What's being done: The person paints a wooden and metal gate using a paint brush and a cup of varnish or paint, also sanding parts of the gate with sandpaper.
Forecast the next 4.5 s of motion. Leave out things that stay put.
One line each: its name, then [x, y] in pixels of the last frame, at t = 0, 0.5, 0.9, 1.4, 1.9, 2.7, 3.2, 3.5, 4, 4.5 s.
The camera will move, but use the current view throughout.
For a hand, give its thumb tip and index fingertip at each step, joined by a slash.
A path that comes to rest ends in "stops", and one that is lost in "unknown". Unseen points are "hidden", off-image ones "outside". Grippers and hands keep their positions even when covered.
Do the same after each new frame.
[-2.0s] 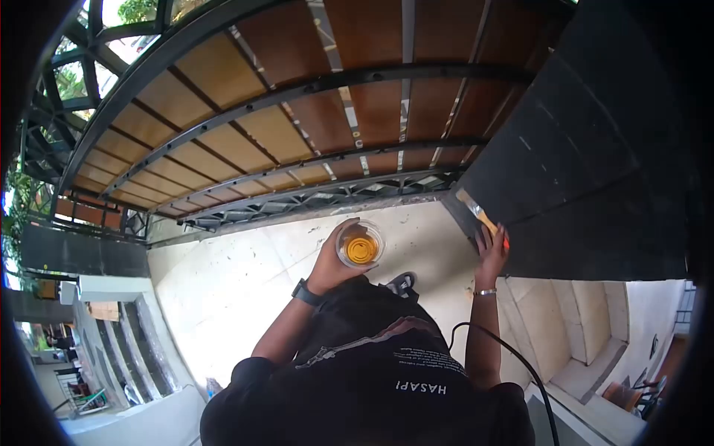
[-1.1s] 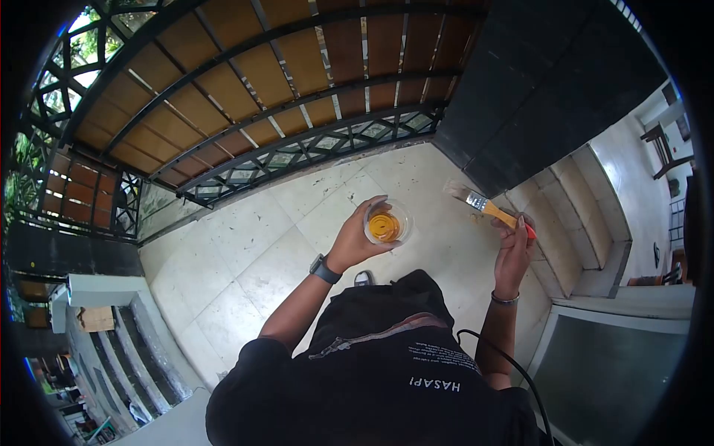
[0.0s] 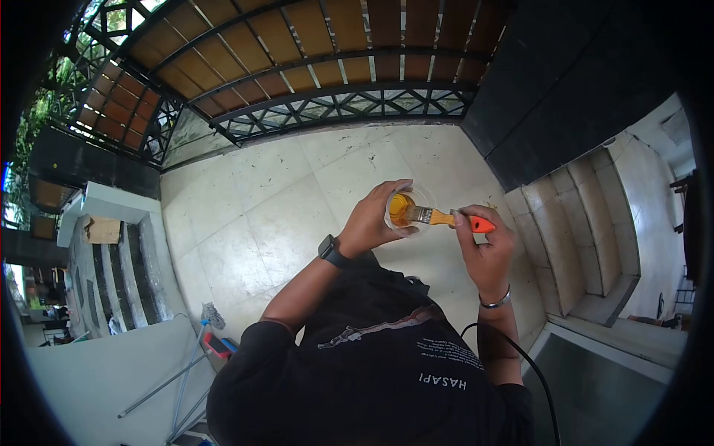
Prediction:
clear plastic cup of varnish: [406, 210] [355, 129] [365, 75] [420, 42] [440, 71] [425, 79] [417, 77] stops
paint brush with orange-tipped wooden handle: [444, 219] [387, 122] [399, 76] [445, 49] [453, 80] [447, 73] [447, 76] [442, 83] [441, 71] [435, 79]
left hand: [413, 231]/[410, 182] [366, 147]/[357, 107] [369, 89]/[373, 60] [425, 48]/[422, 36] [443, 79]/[443, 65] [430, 86]/[425, 72] [421, 84]/[416, 70] stops
right hand: [457, 217]/[466, 211] [409, 121]/[409, 118] [419, 76]/[418, 74] [461, 51]/[461, 51] [464, 84]/[464, 84] [454, 81]/[454, 79] [453, 83]/[453, 83] [447, 89]/[448, 89] [442, 79]/[441, 75] [437, 87]/[436, 83]

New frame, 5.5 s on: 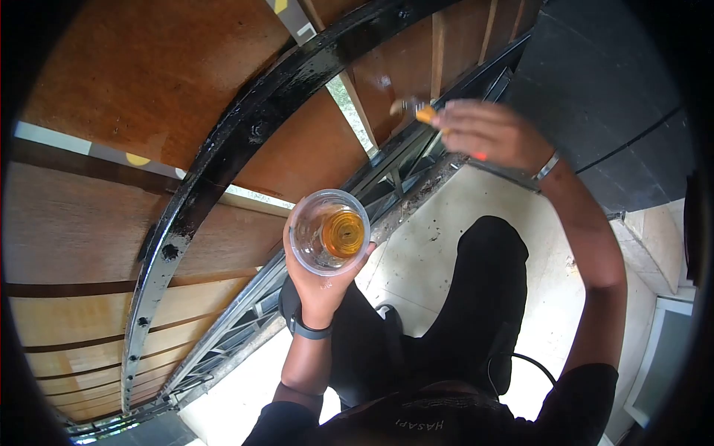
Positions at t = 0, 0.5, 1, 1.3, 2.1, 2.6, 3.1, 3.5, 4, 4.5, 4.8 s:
clear plastic cup of varnish: [329, 232] [336, 225] [336, 231] [341, 227] [341, 220] [333, 228] [338, 229] [327, 203] [341, 209] [332, 217] [337, 217]
paint brush with orange-tipped wooden handle: [428, 116] [432, 144] [490, 44] [450, 127] [460, 124] [457, 82] [490, 64] [449, 124] [484, 120] [453, 135] [468, 109]
left hand: [373, 249]/[307, 202] [378, 241]/[315, 198] [378, 247]/[315, 204] [378, 242]/[322, 201] [376, 235]/[326, 195] [371, 244]/[314, 201] [376, 245]/[323, 202] [357, 216]/[331, 185] [374, 226]/[333, 182] [366, 235]/[325, 195] [368, 235]/[324, 193]
right hand: [463, 147]/[452, 139] [462, 172]/[452, 164] [507, 88]/[500, 75] [472, 153]/[468, 146] [477, 151]/[468, 143] [475, 138]/[477, 128] [497, 94]/[507, 82] [447, 159]/[456, 146] [494, 138]/[492, 130] [479, 146]/[475, 142] [485, 119]/[489, 116]

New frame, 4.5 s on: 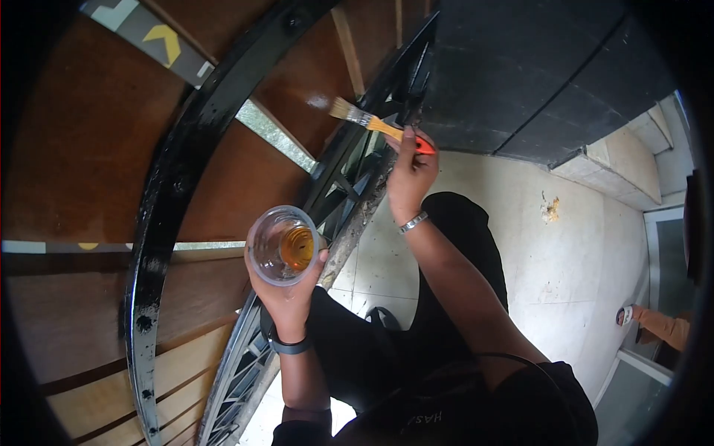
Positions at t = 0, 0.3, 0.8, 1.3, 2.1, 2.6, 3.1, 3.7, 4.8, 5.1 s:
paint brush with orange-tipped wooden handle: [383, 127] [390, 96] [346, 152] [380, 88] [388, 58] [383, 126] [394, 42] [395, 56] [373, 133] [341, 111]
left hand: [322, 254]/[270, 226] [323, 253]/[269, 224] [316, 253]/[255, 223] [313, 254]/[257, 223] [314, 249]/[254, 221] [324, 248]/[267, 221] [322, 245]/[271, 221] stops
right hand: [412, 129]/[408, 127] [409, 101]/[413, 96] [369, 137]/[374, 129] [396, 82]/[401, 77] [430, 50]/[435, 47] [414, 124]/[414, 122] [444, 47]/[441, 46] [429, 61]/[432, 58] [409, 132]/[409, 129] [390, 116]/[393, 108]

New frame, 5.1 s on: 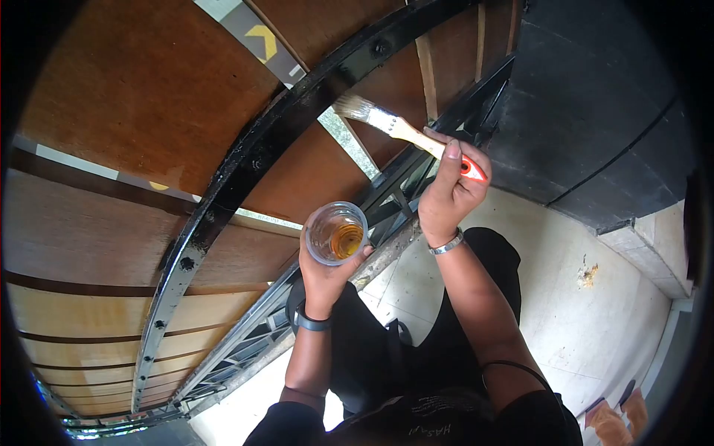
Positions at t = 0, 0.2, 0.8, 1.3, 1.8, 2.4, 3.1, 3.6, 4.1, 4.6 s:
clear plastic cup of varnish: [337, 233] [335, 232] [334, 240] [319, 243] [314, 240] [316, 241] [318, 266] [323, 277] [278, 360] [257, 412]
paint brush with orange-tipped wooden handle: [411, 135] [419, 161] [400, 186] [345, 164] [345, 152] [364, 155] [437, 112] [446, 169] [366, 194] [309, 285]
left hand: [368, 249]/[330, 213] [366, 249]/[327, 213] [360, 257]/[316, 218] [346, 264]/[299, 223] [340, 261]/[296, 221] [341, 264]/[297, 222] [348, 286]/[296, 246] [354, 299]/[303, 253] [315, 376]/[250, 339] [287, 423]/[226, 394]
right hand: [451, 150]/[455, 143] [444, 172]/[450, 167] [428, 198]/[430, 183] [364, 178]/[343, 173] [359, 165]/[345, 160] [386, 170]/[373, 164] [461, 142]/[450, 141] [478, 184]/[478, 166] [430, 193]/[417, 167] [419, 332]/[403, 293]

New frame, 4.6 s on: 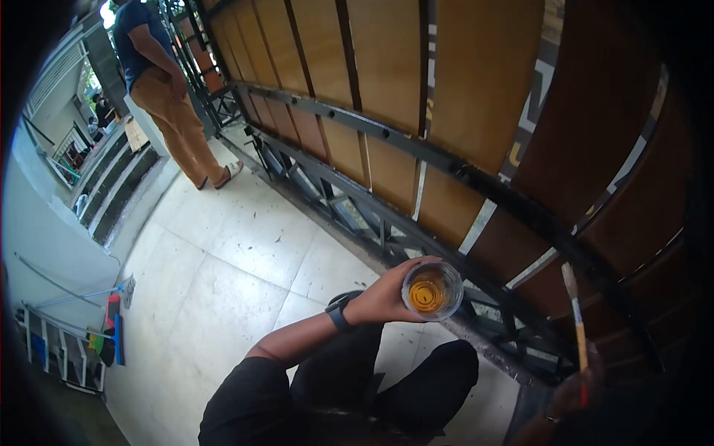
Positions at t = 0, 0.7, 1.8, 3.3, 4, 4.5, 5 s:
clear plastic cup of varnish: [432, 291] [450, 320] [440, 312] [457, 288] [448, 283] [444, 286] [440, 288]
paint brush with orange-tipped wooden handle: [579, 331] [493, 348] [442, 320] [504, 305] [473, 270] [469, 265] [469, 260]
left hand: [431, 320]/[439, 258] [446, 339]/[456, 299] [436, 327]/[447, 292] [458, 305]/[455, 268] [447, 301]/[444, 264] [444, 304]/[442, 266] [439, 307]/[438, 268]
right hand: [578, 378]/[587, 367] [491, 374]/[503, 368] [447, 324]/[455, 318] [519, 319]/[520, 313] [476, 280]/[476, 272] [477, 274]/[477, 267] [473, 272]/[473, 265]

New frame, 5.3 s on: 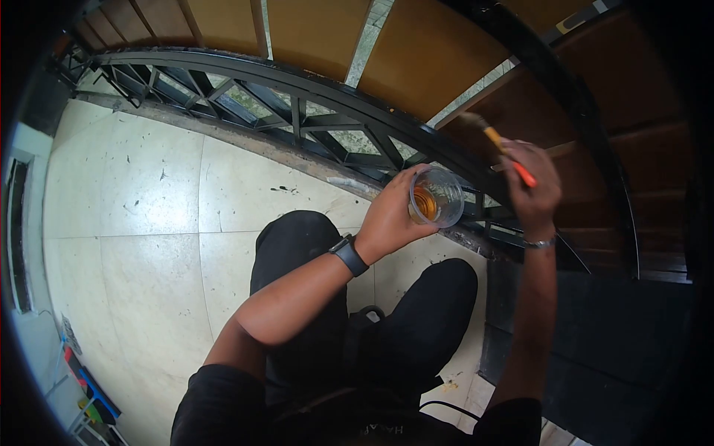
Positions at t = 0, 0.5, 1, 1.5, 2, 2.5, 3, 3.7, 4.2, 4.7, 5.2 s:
paint brush with orange-tipped wooden handle: [496, 142] [501, 143] [519, 150] [533, 159] [528, 165] [546, 174] [543, 169] [579, 183] [509, 183] [492, 175] [538, 146]
left hand: [437, 223]/[426, 166] [440, 223]/[430, 166] [447, 223]/[437, 167] [448, 225]/[440, 167] [446, 224]/[437, 167] [449, 225]/[440, 168] [448, 227]/[438, 169] [448, 231]/[440, 175] [443, 224]/[435, 167] [437, 217]/[425, 160] [440, 220]/[427, 163]
right hand: [500, 160]/[507, 150] [506, 160]/[513, 148] [524, 168]/[531, 158] [537, 177]/[545, 169] [536, 180]/[542, 172] [549, 189]/[556, 180] [543, 190]/[552, 183] [567, 207]/[579, 206] [509, 205]/[516, 198] [489, 202]/[491, 199] [519, 182]/[526, 176]

